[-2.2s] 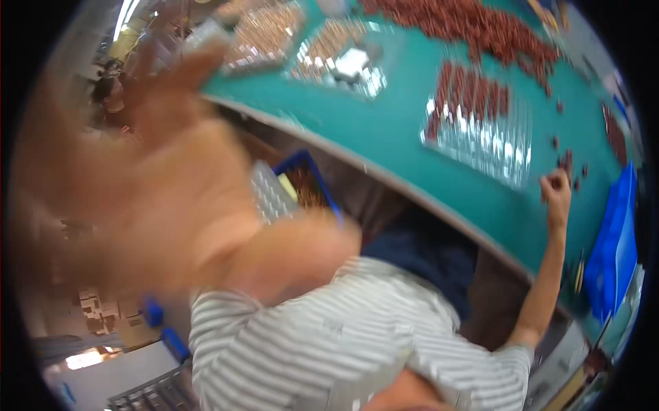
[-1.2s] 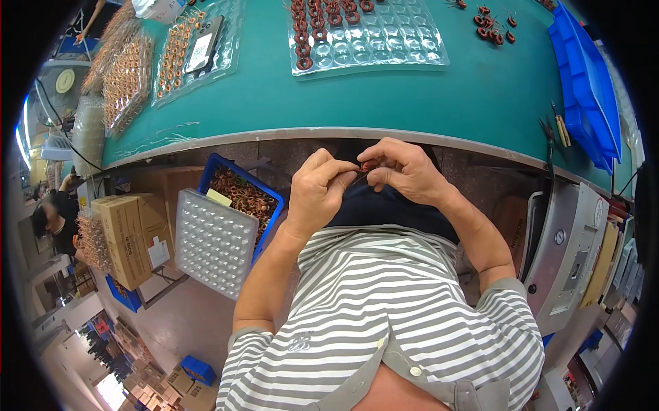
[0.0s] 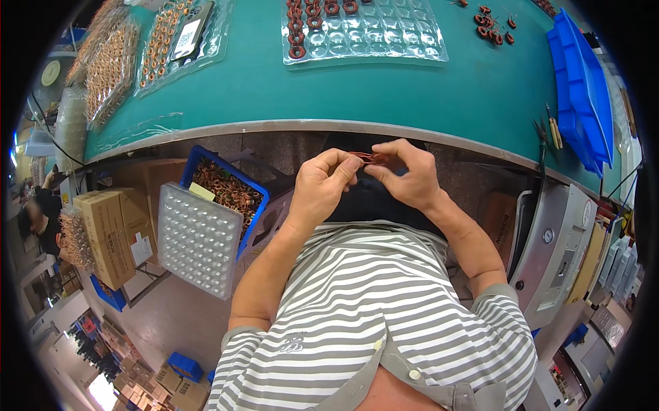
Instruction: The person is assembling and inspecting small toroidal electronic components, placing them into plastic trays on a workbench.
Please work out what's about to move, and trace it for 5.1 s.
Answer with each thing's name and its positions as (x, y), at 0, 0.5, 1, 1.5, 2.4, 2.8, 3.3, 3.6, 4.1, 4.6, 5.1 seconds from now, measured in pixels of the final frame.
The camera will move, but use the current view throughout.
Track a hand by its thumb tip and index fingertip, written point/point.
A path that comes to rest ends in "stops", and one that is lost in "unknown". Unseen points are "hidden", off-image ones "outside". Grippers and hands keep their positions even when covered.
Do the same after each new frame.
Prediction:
red copper-wound toroidal coil: (377, 158) (352, 159) (353, 161) (356, 163) (343, 162) (342, 162) (347, 166) (355, 162) (346, 137) (362, 57) outside
red copper-wound toroidal coil: (463, 2) (463, 2) (463, 2) (463, 2) (463, 2) (463, 2) (463, 2) (463, 2) (463, 2) (463, 2) (445, 14)
left hand: (356, 159)/(358, 162) (344, 166)/(338, 148) (334, 163)/(331, 155) (341, 169)/(335, 168) (334, 159)/(344, 155) (345, 172)/(345, 164) (350, 176)/(354, 173) (357, 169)/(361, 169) (349, 141)/(353, 134) (351, 97)/(346, 86) (341, 109)/(343, 100)
right hand: (371, 165)/(377, 149) (356, 154)/(354, 158) (348, 176)/(344, 155) (357, 168)/(351, 156) (355, 163)/(352, 147) (344, 162)/(338, 152) (352, 163)/(346, 158) (358, 155)/(353, 155) (349, 129)/(348, 128) (371, 43)/(373, 46) outside

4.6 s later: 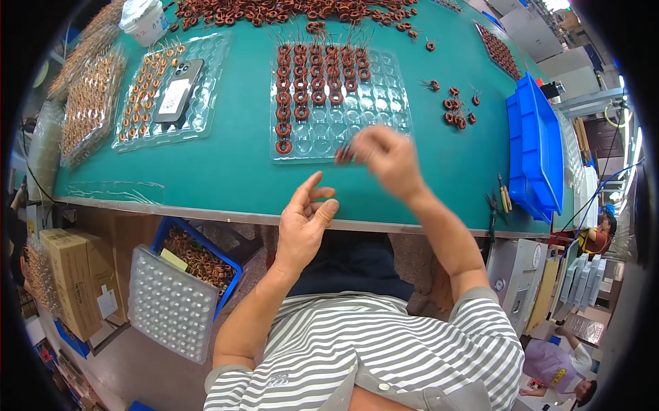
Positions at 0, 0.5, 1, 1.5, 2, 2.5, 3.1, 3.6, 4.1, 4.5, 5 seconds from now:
red copper-wound toroidal coil: (344, 155) (366, 86) stops
red copper-wound toroidal coil: (435, 85) (417, 107) (394, 135) (357, 231) (355, 234) (348, 236) (337, 242) (334, 254) (338, 256) (323, 255) (315, 253)
left hand: (333, 198)/(327, 181) (321, 205)/(322, 193) (329, 206)/(327, 192) (340, 237)/(343, 235) (340, 226)/(336, 219) (326, 238)/(324, 239) (329, 248)/(330, 244) (318, 250)/(316, 249) (336, 257)/(337, 239) (326, 267)/(326, 251) (318, 265)/(320, 257)
right hand: (355, 144)/(355, 145) (413, 66)/(414, 61) (390, 136)/(401, 122) (350, 243)/(351, 225) (359, 241)/(362, 232) (345, 238)/(347, 229) (343, 230)/(330, 243) (332, 261)/(330, 246) (331, 260)/(336, 244) (324, 245)/(315, 235) (309, 238)/(311, 241)

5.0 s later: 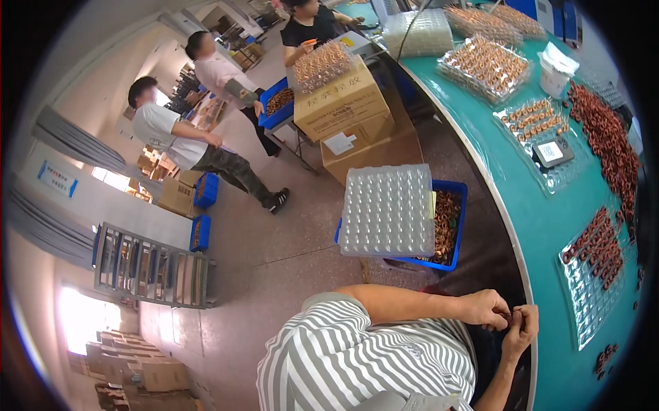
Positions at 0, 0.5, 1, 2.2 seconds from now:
red copper-wound toroidal coil: (511, 319) (520, 298) (515, 313) (503, 321)
left hand: (503, 326)/(505, 325) (512, 291)/(518, 285) (515, 312)/(522, 306) (510, 310)/(509, 312)
right hand: (518, 309)/(516, 312) (517, 298)/(524, 288) (516, 321)/(516, 312) (497, 325)/(506, 320)

